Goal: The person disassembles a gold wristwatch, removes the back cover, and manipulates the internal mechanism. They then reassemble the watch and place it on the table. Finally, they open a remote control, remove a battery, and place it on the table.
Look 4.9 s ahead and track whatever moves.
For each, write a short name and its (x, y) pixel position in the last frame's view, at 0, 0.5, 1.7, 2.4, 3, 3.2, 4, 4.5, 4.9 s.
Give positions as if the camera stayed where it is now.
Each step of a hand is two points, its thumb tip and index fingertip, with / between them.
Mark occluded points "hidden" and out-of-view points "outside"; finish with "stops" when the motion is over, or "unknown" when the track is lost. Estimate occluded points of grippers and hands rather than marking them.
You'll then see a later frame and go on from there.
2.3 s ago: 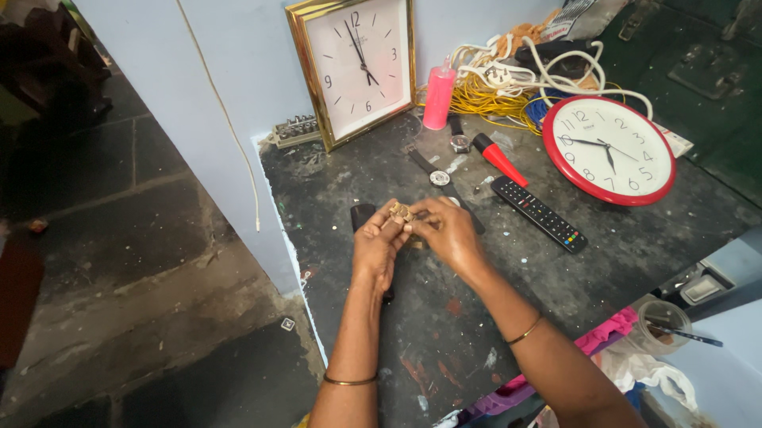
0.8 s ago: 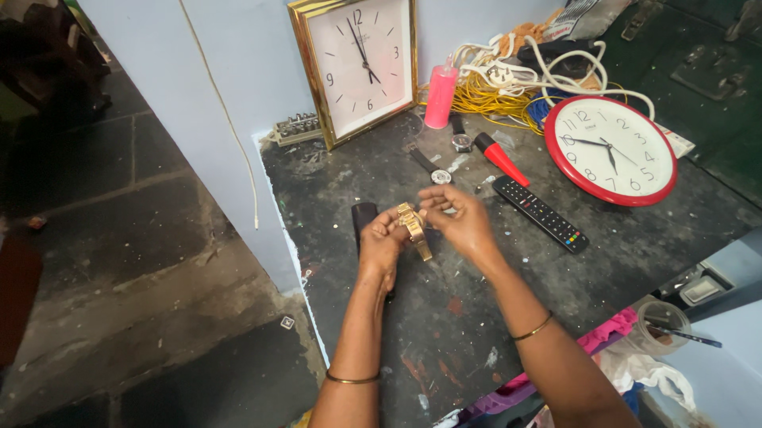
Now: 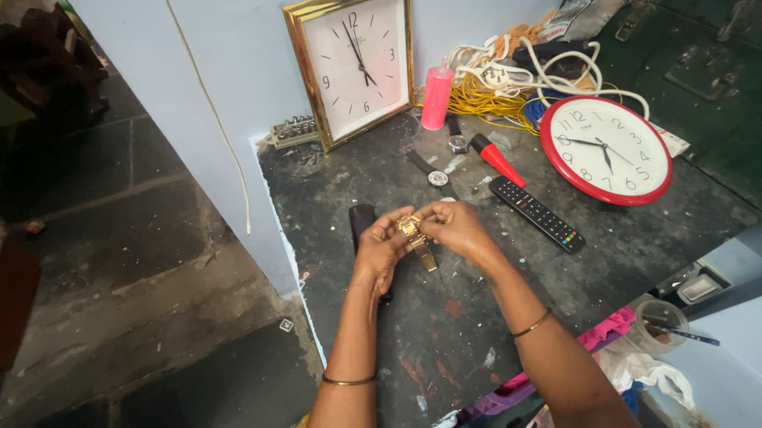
gold wristwatch: (412, 231) (445, 189) (459, 154) (445, 161) (447, 169) stops
glossy black remote control: (364, 238) (364, 238) (364, 238) (364, 238) (370, 251) (370, 252) (378, 250) (359, 229) (336, 223)
left hand: (411, 227)/(411, 210) (385, 219)/(380, 200) (374, 212)/(369, 199) (374, 214)/(370, 202) (350, 210)/(341, 210) (358, 213)/(341, 221) (366, 225)/(353, 231) (339, 211)/(339, 207) (319, 215)/(318, 210)
right hand: (419, 225)/(413, 220) (458, 188)/(453, 180) (458, 144)/(453, 143) (455, 153)/(452, 147) (403, 207)/(401, 203) (386, 215)/(384, 213) (380, 245)/(383, 235) (381, 246)/(372, 216) (377, 261)/(364, 224)

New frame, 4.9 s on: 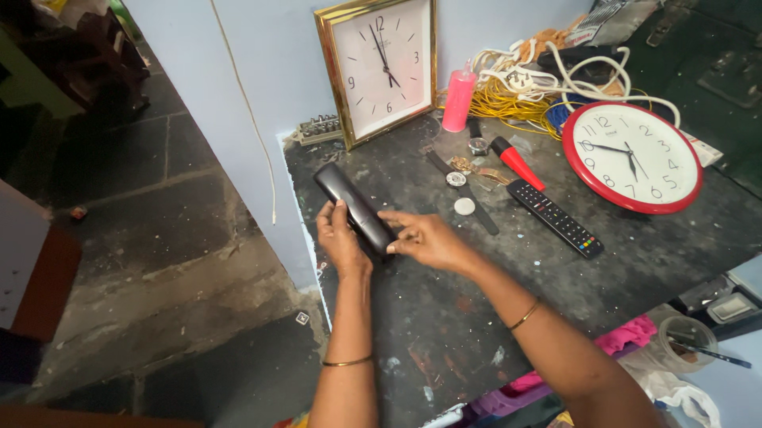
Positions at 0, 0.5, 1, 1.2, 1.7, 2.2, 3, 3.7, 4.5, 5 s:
left hand: (339, 204)/(337, 200) (349, 205)/(353, 185) (347, 203)/(342, 185) (347, 202)/(341, 187) (351, 201)/(347, 186) (356, 203)/(348, 187) (357, 201)/(350, 185) (350, 203)/(348, 188) (351, 203)/(351, 187) (362, 203)/(360, 187)
right hand: (392, 250)/(381, 214) (395, 239)/(387, 208) (391, 240)/(381, 220) (391, 240)/(379, 225) (387, 244)/(378, 232) (387, 251)/(385, 243) (385, 249)/(385, 241) (387, 244)/(388, 239) (394, 235)/(384, 223) (409, 215)/(400, 203)

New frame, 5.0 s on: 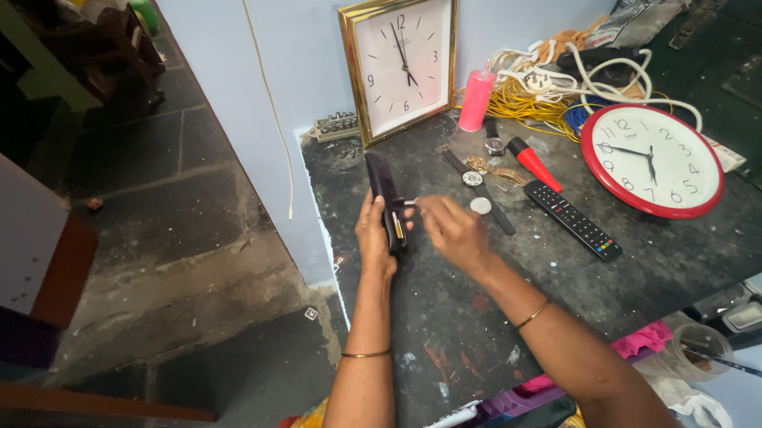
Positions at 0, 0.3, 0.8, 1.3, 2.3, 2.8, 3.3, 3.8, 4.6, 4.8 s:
glossy black remote control: (386, 203) (386, 202) (398, 195) (408, 195) (412, 196) (401, 195) (386, 196) (386, 198) (393, 199) (395, 199)
black battery cover with white sticker: (407, 203) (431, 204) (427, 234) stops
yellow battery: (399, 227) (399, 225) (405, 228) (410, 235) (411, 238) (406, 228) stops
left hand: (380, 199)/(379, 183) (376, 199)/(379, 183) (383, 197)/(390, 174) (391, 199)/(409, 179) (396, 201)/(413, 182) (388, 197)/(397, 179) (374, 198)/(381, 179) (378, 198)/(383, 180) (388, 200)/(387, 183) (391, 201)/(390, 184)
right hand: (428, 211)/(420, 199) (444, 198)/(439, 190) (437, 222)/(429, 214) (437, 227)/(436, 223) (440, 231)/(436, 221) (435, 213)/(432, 208) (411, 233)/(408, 228) (408, 239)/(405, 231) (407, 241)/(407, 237) (408, 241)/(410, 239)

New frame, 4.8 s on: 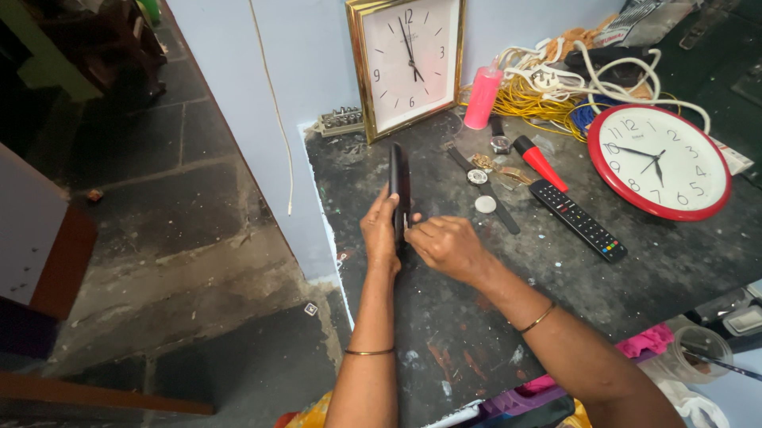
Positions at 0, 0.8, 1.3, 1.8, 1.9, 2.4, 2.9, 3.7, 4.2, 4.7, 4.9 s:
yellow battery: (406, 224) (400, 225) (400, 223) (409, 224) (402, 224) (403, 225) (406, 227) (405, 230) (412, 215) (416, 214) (419, 213)
right hand: (412, 239)/(414, 237) (405, 241)/(409, 240) (406, 240)/(407, 234) (427, 213)/(428, 210) (425, 220)/(423, 217) (409, 240)/(407, 226) (411, 237)/(409, 222) (411, 235)/(403, 220) (428, 215)/(414, 202) (422, 212)/(419, 209) (419, 216)/(423, 210)

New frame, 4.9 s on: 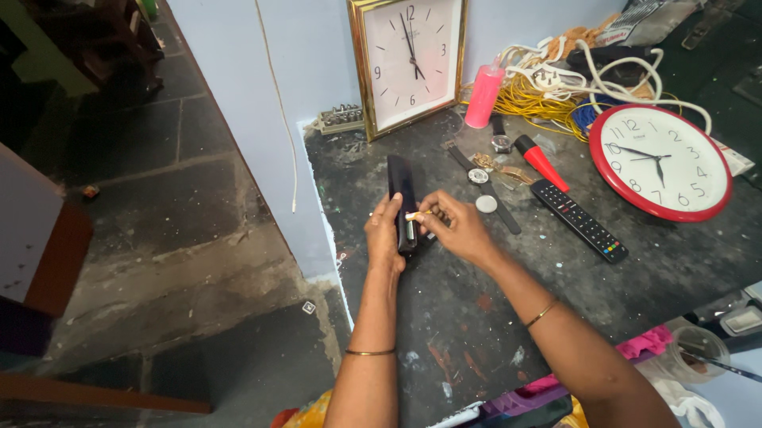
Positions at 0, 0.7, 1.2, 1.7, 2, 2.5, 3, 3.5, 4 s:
glossy black remote control: (402, 204) (393, 198) (394, 194) (392, 193) (393, 189) (394, 188) (391, 196) stops
yellow battery: (419, 214) (432, 198) (435, 200) (432, 212) (432, 217) stops
left hand: (397, 197)/(402, 188) (383, 194)/(390, 182) (385, 194)/(390, 180) (382, 193)/(387, 182) (387, 193)/(387, 175) (386, 192)/(388, 176) (382, 195)/(386, 180) stops
right hand: (419, 216)/(423, 211) (437, 202)/(435, 193) (440, 206)/(443, 200) (434, 215)/(432, 207) (437, 220)/(432, 211) (435, 219)/(432, 214) (429, 211)/(426, 200) (487, 180)/(486, 174) (510, 179)/(504, 173)

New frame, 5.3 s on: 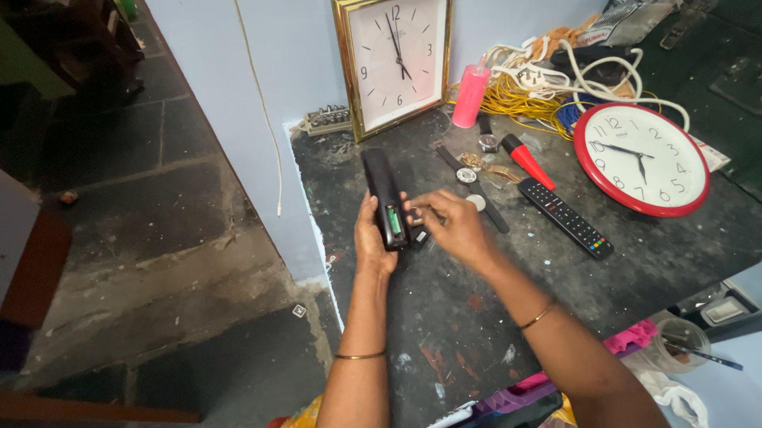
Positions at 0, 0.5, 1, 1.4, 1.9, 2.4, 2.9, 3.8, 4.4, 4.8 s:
left hand: (372, 198)/(379, 180) (385, 200)/(389, 180) (388, 201)/(391, 180) (389, 200)/(392, 180) (389, 200)/(392, 180) (389, 199)/(392, 179) (389, 199)/(392, 180) (386, 198)/(382, 176) stops
right hand: (422, 211)/(413, 201) (416, 212)/(412, 205) (415, 213)/(412, 205) (415, 213)/(411, 204) (417, 212)/(414, 204) (415, 216)/(409, 209) (412, 213)/(412, 207) (410, 212)/(411, 204) (409, 210)/(412, 202) (405, 220)/(405, 212)

